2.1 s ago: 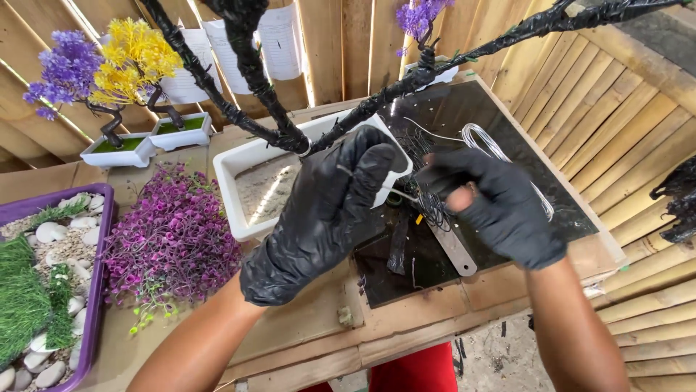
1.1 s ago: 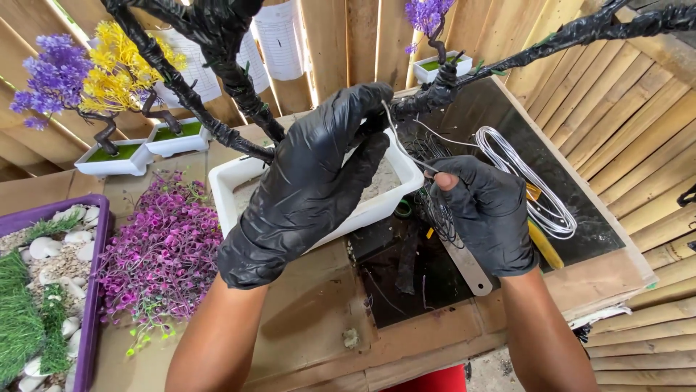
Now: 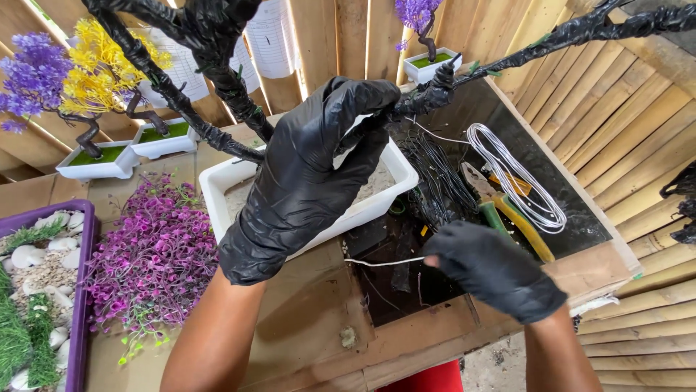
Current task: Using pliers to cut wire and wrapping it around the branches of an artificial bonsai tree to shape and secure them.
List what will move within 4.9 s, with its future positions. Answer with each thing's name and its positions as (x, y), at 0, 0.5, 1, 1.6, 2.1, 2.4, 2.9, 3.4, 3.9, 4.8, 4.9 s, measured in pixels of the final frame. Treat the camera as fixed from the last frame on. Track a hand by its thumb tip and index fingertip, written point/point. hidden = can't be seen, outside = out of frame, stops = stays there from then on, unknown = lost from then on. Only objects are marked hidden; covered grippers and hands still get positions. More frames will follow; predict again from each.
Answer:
pliers with green and yellow handles: (498, 207) (498, 207) (498, 207) (499, 207) (495, 211) (498, 216) (607, 220) (533, 240) (554, 210) (523, 143) (511, 143)
left hand: (373, 123)/(392, 93) (404, 121)/(404, 97) (399, 119)/(400, 105) (390, 119)/(402, 105) (391, 113)/(394, 104) (387, 111)/(394, 103) (394, 117)/(393, 102) (391, 126)/(397, 102) (404, 123)/(408, 103) (391, 123)/(401, 101) (385, 126)/(395, 102)
right hand: (426, 258)/(438, 262) (431, 256)/(426, 236) (532, 238)/(537, 229) (501, 244)/(509, 233) (500, 244)/(508, 234) (517, 238)/(522, 234) (614, 282)/(590, 265) (516, 257)/(534, 245) (541, 254)/(503, 242) (578, 164)/(641, 152) (531, 162)/(573, 157)

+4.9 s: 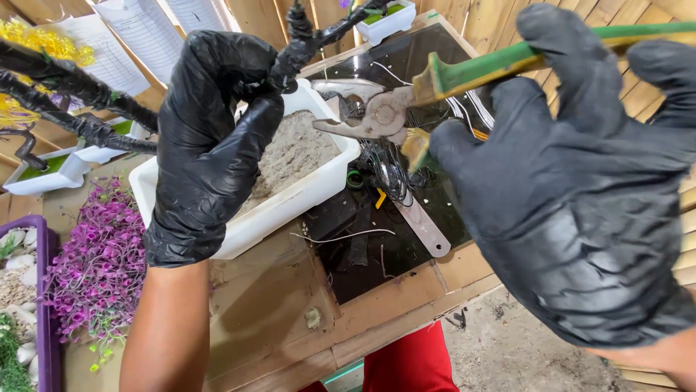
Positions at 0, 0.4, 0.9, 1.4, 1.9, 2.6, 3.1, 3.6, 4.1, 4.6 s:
pliers with green and yellow handles: (422, 98) (424, 86) (419, 96) (416, 102) (421, 102) (425, 97) (431, 104) (435, 171) (428, 179) (417, 176)
left hand: (269, 97)/(266, 67) (259, 95)/(260, 71) (264, 86)/(257, 71) (274, 83)/(261, 81) (276, 85)/(268, 74) (270, 86)/(267, 74) (269, 86)/(269, 69) (289, 86)/(272, 72) (282, 73)/(283, 62) (275, 82)/(274, 64)
right hand: (447, 116)/(493, 104) (450, 92)/(509, 99) (460, 164)/(465, 130) (460, 178)/(454, 132) (476, 160)/(466, 137) (479, 137)/(476, 116) (466, 156)/(476, 112) (435, 191)/(440, 191) (436, 207)/(432, 194) (413, 184)/(414, 162)

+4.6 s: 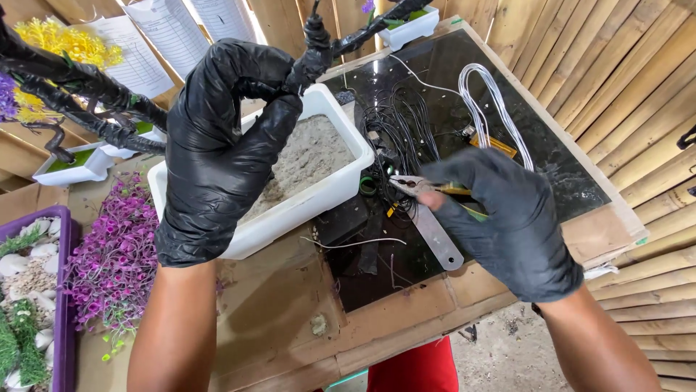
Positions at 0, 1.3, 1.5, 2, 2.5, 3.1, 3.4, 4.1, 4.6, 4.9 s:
pliers with green and yellow handles: (428, 189) (451, 214) stops
left hand: (287, 91)/(287, 74) (292, 82)/(300, 61) (289, 87)/(287, 70) (285, 83)/(295, 63) (284, 82)/(294, 69) (289, 83)/(296, 68) (283, 85)/(291, 65) (298, 114)/(263, 88) (283, 106)/(252, 100) (281, 108)/(264, 87)
right hand: (424, 198)/(427, 175) (312, 101)/(326, 62) (314, 95)/(318, 77) (306, 96)/(316, 77) (307, 100)/(319, 83) (307, 114)/(322, 98) (305, 125)/(314, 106) (310, 90)/(332, 76) (306, 83)/(305, 65) (307, 81)/(311, 66)

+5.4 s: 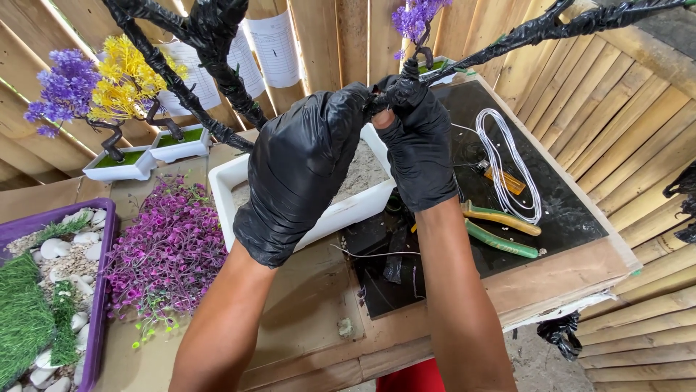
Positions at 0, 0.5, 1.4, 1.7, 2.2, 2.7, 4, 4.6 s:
left hand: (351, 114)/(362, 87) (349, 75)/(348, 42) (364, 97)/(374, 86) (364, 93)/(363, 102) (366, 112)/(366, 96) (370, 120)/(367, 96) (365, 119)/(367, 109) (364, 120)/(371, 111)
right hand: (375, 108)/(382, 94) (374, 110)/(384, 85) (373, 108)/(379, 100) (373, 108)/(379, 97) (377, 107)/(403, 79) (380, 101)/(418, 84) (397, 111)/(396, 68) (434, 96)/(427, 7)

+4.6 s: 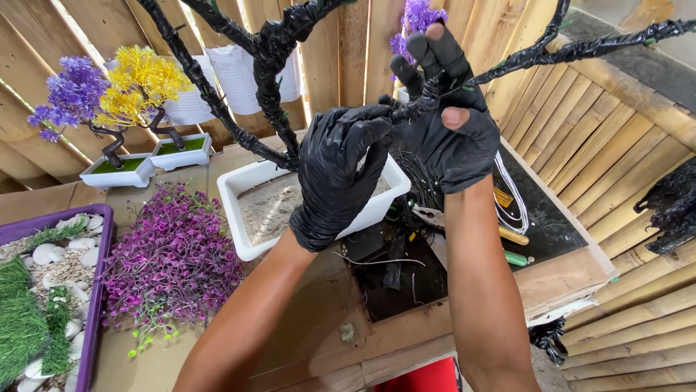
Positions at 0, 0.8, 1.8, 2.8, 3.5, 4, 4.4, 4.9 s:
short piece of white wire: (378, 262) (378, 262) (416, 245) (434, 156) (418, 148) (424, 151) (421, 144) (403, 129)
left hand: (381, 130)/(389, 123) (378, 125)/(386, 126) (384, 120)/(393, 103) (376, 125)/(379, 114) (378, 142)/(391, 116) (377, 132)/(381, 120) (383, 122)/(383, 116) (381, 129)/(382, 114)
right hand: (443, 111)/(437, 35) (469, 203)/(460, 197) (454, 246)/(452, 249) (459, 188)/(462, 184) (440, 183)/(441, 180) (445, 184)/(445, 179) (417, 160)/(425, 162) (404, 131)/(401, 139)

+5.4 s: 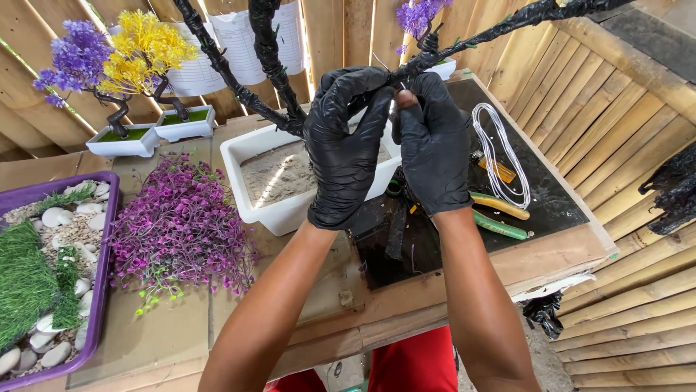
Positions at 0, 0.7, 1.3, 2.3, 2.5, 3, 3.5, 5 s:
short piece of white wire: (398, 84) (388, 74) (387, 67) (393, 105) (394, 107) (391, 107) (391, 108) (400, 90)
left hand: (383, 90)/(383, 80) (381, 79)/(383, 78) (384, 77)/(387, 61) (384, 87)/(390, 72) (384, 92)/(392, 72) (364, 77)/(383, 71) (379, 77)/(388, 75) (393, 90)/(394, 59)
right hand: (404, 91)/(399, 104) (402, 84)/(394, 106) (402, 86)/(392, 99) (403, 87)/(394, 107) (401, 88)/(391, 98) (399, 87)/(388, 102) (399, 86)/(388, 100) (399, 99)/(393, 117)

